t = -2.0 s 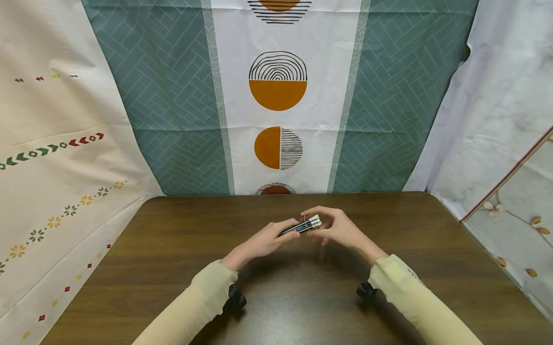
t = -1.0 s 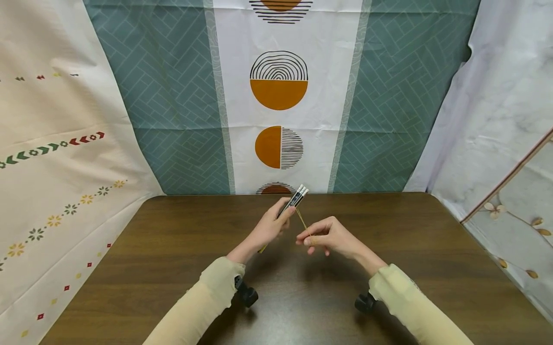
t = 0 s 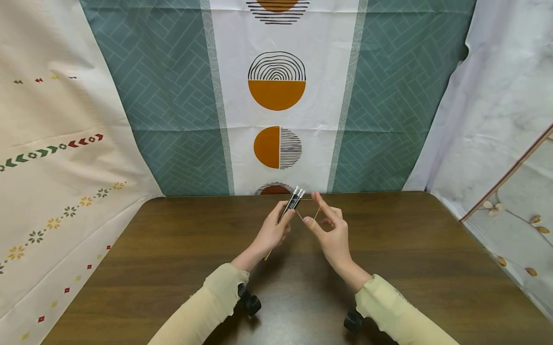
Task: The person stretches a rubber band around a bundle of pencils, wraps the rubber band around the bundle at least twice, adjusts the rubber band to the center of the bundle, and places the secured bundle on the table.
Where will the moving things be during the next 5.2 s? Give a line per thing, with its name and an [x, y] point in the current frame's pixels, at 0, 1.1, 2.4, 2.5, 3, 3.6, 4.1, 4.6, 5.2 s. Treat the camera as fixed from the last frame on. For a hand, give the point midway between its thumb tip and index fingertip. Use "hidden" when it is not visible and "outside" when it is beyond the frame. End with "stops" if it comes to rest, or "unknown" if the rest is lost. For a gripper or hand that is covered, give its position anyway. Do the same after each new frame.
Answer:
bundle of pencils: [284, 217] [287, 232] [289, 240] [287, 237] [284, 228] [286, 233] [288, 237] [290, 241] [296, 238]
yellow rubber band: [308, 211] [306, 220] [303, 236] [299, 230] [303, 219] [306, 227] [303, 234] [304, 238] [316, 238]
left hand: [293, 208] [296, 233] [299, 241] [297, 237] [290, 225] [292, 235] [297, 242] [292, 251] [284, 242]
right hand: [308, 206] [299, 213] [300, 216] [303, 211] [303, 211] [299, 226] [302, 235] [305, 239] [317, 239]

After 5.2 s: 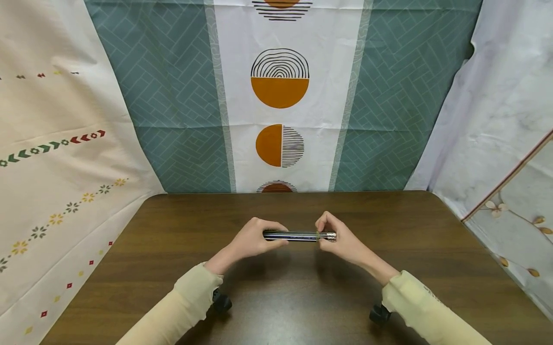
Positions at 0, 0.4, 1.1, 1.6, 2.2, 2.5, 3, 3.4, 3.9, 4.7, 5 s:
bundle of pencils: [298, 237] [299, 236] [301, 236] [301, 238] [299, 237] [301, 239] [300, 238] [300, 239] [301, 239] [303, 222] [305, 221]
yellow rubber band: [318, 237] [318, 236] [313, 235] [312, 238] [307, 237] [302, 239] [308, 239] [304, 239] [304, 238] [304, 222] [305, 220]
left hand: [286, 241] [286, 241] [292, 237] [292, 238] [291, 240] [292, 241] [292, 240] [291, 241] [291, 238] [275, 221] [276, 218]
right hand: [319, 237] [318, 237] [310, 237] [315, 239] [305, 240] [299, 239] [310, 243] [302, 242] [304, 240] [328, 223] [329, 222]

